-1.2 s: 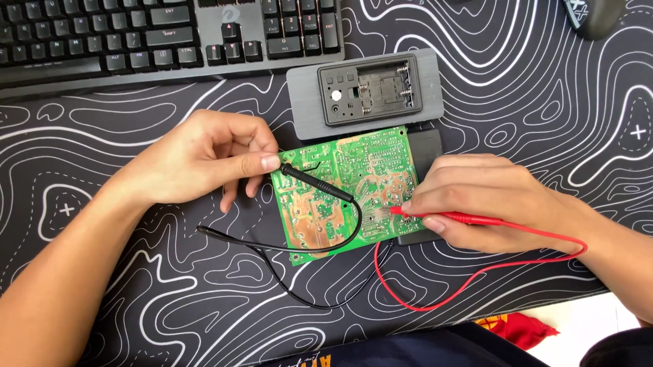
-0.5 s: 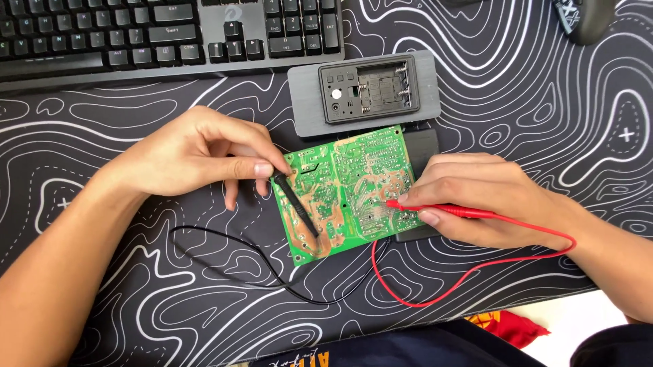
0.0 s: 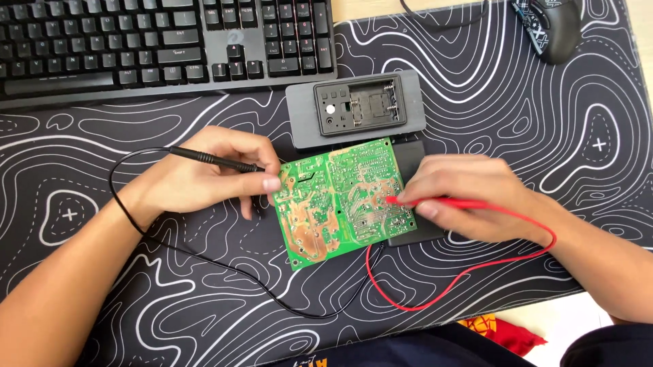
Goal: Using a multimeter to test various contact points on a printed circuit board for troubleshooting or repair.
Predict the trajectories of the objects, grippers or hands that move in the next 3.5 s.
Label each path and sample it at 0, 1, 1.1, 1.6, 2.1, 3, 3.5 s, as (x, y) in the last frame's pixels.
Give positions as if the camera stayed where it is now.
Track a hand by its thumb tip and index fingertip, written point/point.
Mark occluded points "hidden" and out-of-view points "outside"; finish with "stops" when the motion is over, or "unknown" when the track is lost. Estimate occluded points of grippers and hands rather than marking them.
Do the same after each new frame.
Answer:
black multimeter probe: (214, 160) (217, 145) stops
red multimeter probe: (439, 203) (437, 196) (437, 195) (432, 195) (430, 185) (435, 199) (433, 194)
left hand: (280, 186)/(270, 191) (271, 159)/(268, 179) (274, 155)/(267, 181) (270, 156)/(265, 180) stops
right hand: (421, 209)/(398, 202) (417, 196)/(408, 192) (417, 196)/(408, 192) (413, 198)/(401, 192) (414, 188)/(401, 175) (417, 201)/(403, 196) (414, 196)/(401, 193)

